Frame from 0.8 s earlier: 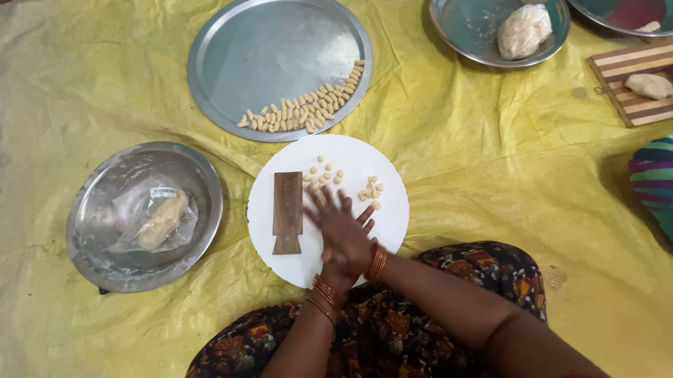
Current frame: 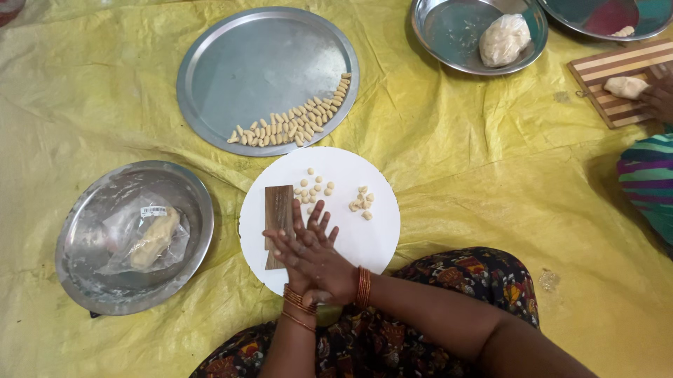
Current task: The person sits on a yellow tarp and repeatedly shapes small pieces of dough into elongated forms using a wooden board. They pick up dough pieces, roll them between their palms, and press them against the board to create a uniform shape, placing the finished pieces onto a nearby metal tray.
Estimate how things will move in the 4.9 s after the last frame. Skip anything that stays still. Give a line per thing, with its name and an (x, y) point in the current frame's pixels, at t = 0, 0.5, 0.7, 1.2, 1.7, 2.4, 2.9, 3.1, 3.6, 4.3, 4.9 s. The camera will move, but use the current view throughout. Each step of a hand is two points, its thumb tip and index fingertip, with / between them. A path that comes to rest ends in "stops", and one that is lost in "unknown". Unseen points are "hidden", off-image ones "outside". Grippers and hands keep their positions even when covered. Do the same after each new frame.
left hand: (271, 233)/(298, 201) (298, 231)/(329, 208) (286, 227)/(327, 201) (298, 236)/(324, 205) (292, 232)/(337, 209) (294, 233)/(336, 210) (271, 229)/(310, 201) (303, 229)/(336, 210) (276, 227)/(321, 202) (287, 231)/(319, 209) (312, 226)/(314, 215)
right hand: (303, 304)/(275, 251) (317, 272)/(296, 222) (318, 284)/(292, 233) (319, 267)/(298, 222) (309, 256)/(305, 205) (313, 256)/(302, 202) (303, 270)/(291, 221) (316, 248)/(304, 201) (306, 265)/(292, 217) (304, 253)/(295, 204) (321, 221)/(315, 211)

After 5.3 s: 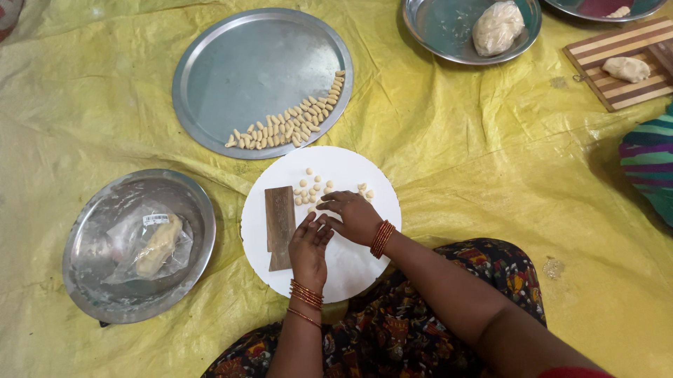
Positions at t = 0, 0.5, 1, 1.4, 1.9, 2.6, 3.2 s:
left hand: (314, 222)/(315, 213) (315, 225)/(314, 212) (300, 224)/(282, 221) (300, 221)/(281, 220) (302, 222)/(289, 216) (102, 329)/(89, 326) (125, 310)/(89, 318)
right hand: (324, 220)/(320, 208) (327, 233)/(320, 220) (333, 210)/(335, 196) (354, 208)/(346, 198) (349, 213)/(345, 210) (351, 213)/(345, 212) (356, 222)/(355, 224)

